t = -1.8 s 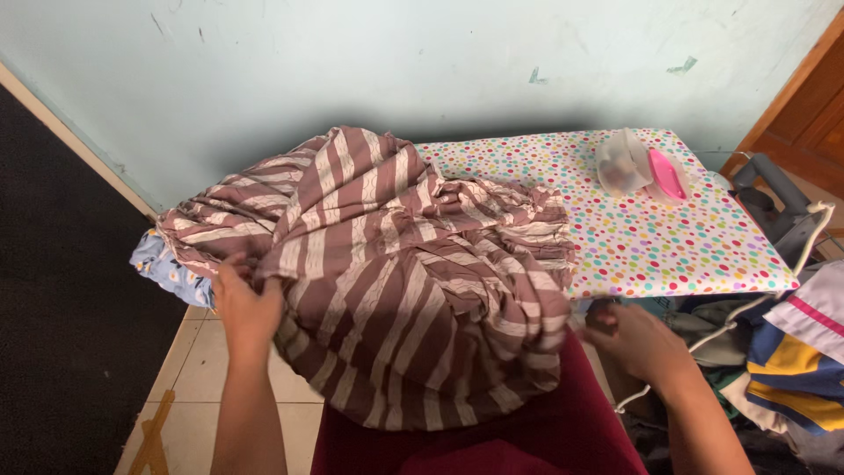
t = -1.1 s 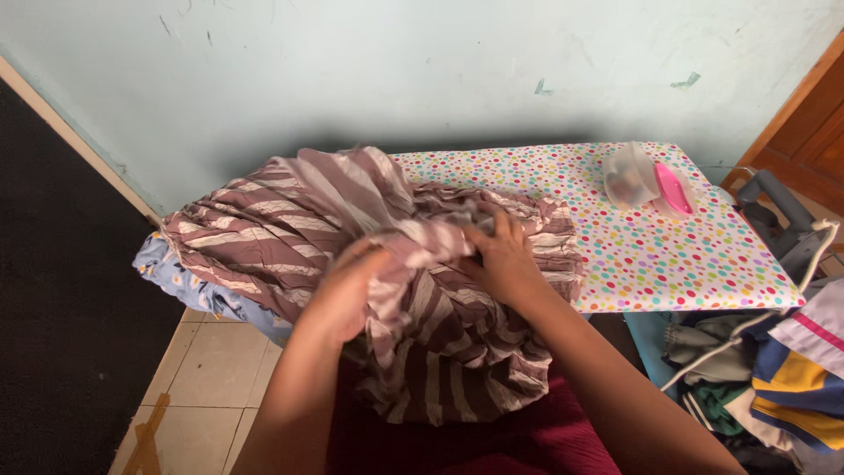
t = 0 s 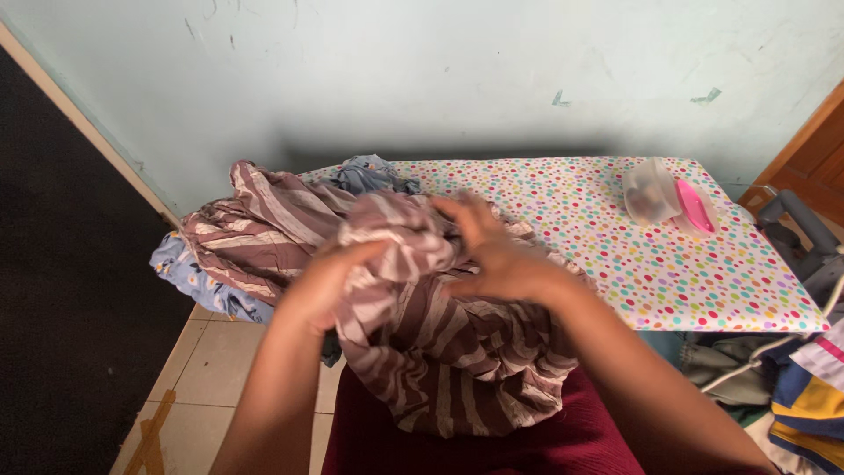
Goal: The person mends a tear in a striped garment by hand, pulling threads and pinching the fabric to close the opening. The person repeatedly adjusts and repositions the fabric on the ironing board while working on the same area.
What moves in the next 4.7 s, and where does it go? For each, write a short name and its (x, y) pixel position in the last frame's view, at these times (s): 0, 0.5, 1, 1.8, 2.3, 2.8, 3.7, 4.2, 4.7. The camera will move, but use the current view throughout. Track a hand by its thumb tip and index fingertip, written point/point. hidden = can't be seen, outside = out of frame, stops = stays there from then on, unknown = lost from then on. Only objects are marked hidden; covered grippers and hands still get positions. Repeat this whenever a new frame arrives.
mauve and white striped garment: (409, 301) (410, 309) (457, 316) (430, 328) (487, 303) (471, 340) (433, 311) (450, 329) (499, 344)
left hand: (381, 245)/(399, 235) (398, 312)/(380, 267) (450, 311)/(470, 321) (354, 264)/(372, 250) (316, 269)/(338, 243) (379, 269)/(360, 249) (375, 226)/(406, 203) (350, 241)/(374, 204) (501, 298)/(474, 235)
right hand: (454, 282)/(442, 203) (472, 286)/(465, 268) (559, 236)/(559, 168) (452, 382)/(434, 374) (731, 185)/(717, 187) (584, 237)/(582, 237) (485, 351)/(474, 345) (515, 316)/(508, 316) (523, 240)/(529, 219)

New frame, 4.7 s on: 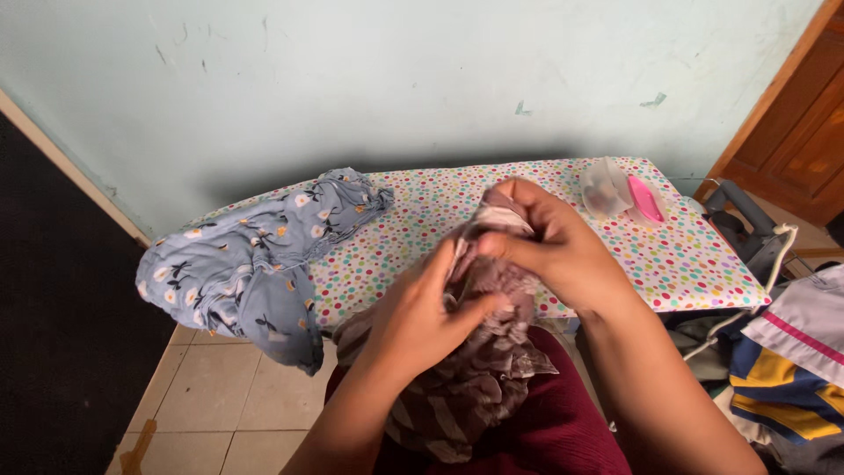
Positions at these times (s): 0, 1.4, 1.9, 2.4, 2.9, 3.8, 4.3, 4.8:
mauve and white striped garment: (475, 336) (460, 336) (404, 347) (430, 318) (434, 320) (455, 297) (464, 337) (447, 277)
left hand: (475, 294)/(447, 238) (452, 254)/(462, 251) (326, 159)/(356, 135) (239, 163)/(265, 166) (293, 180)/(300, 192) (412, 280)/(380, 214) (415, 280)/(415, 225) (362, 281)/(362, 257)
right hand: (490, 240)/(494, 221) (487, 244)/(458, 194) (421, 355)/(416, 315) (548, 209)/(529, 190) (532, 259)/(523, 192) (652, 148)/(639, 159) (536, 295)/(503, 245) (535, 170)/(519, 170)

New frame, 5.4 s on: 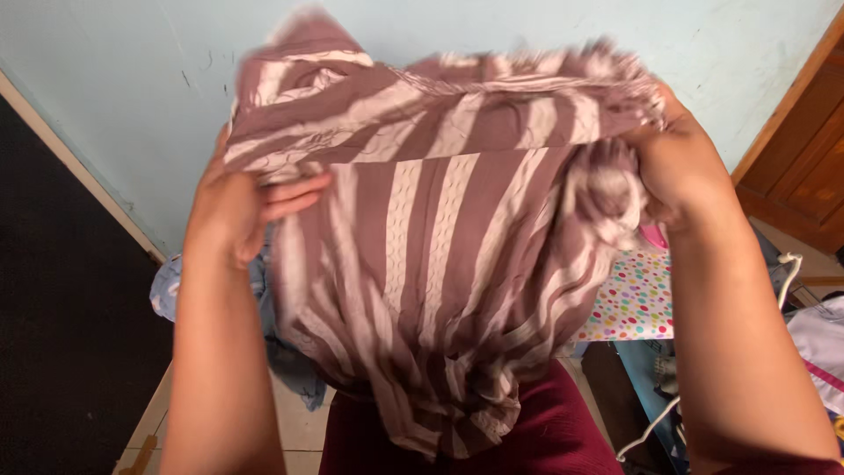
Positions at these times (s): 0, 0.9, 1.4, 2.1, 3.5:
mauve and white striped garment: (442, 231) (442, 252) (431, 285) (437, 307) (444, 288)
left hand: (276, 164)/(263, 132) (325, 197)/(303, 155) (338, 313)/(311, 307) (249, 333)/(230, 328) (388, 293)/(387, 270)
right hand: (615, 139)/(601, 114) (513, 181)/(540, 135) (524, 333)/(554, 318) (613, 291)/(620, 284) (574, 277)/(565, 255)

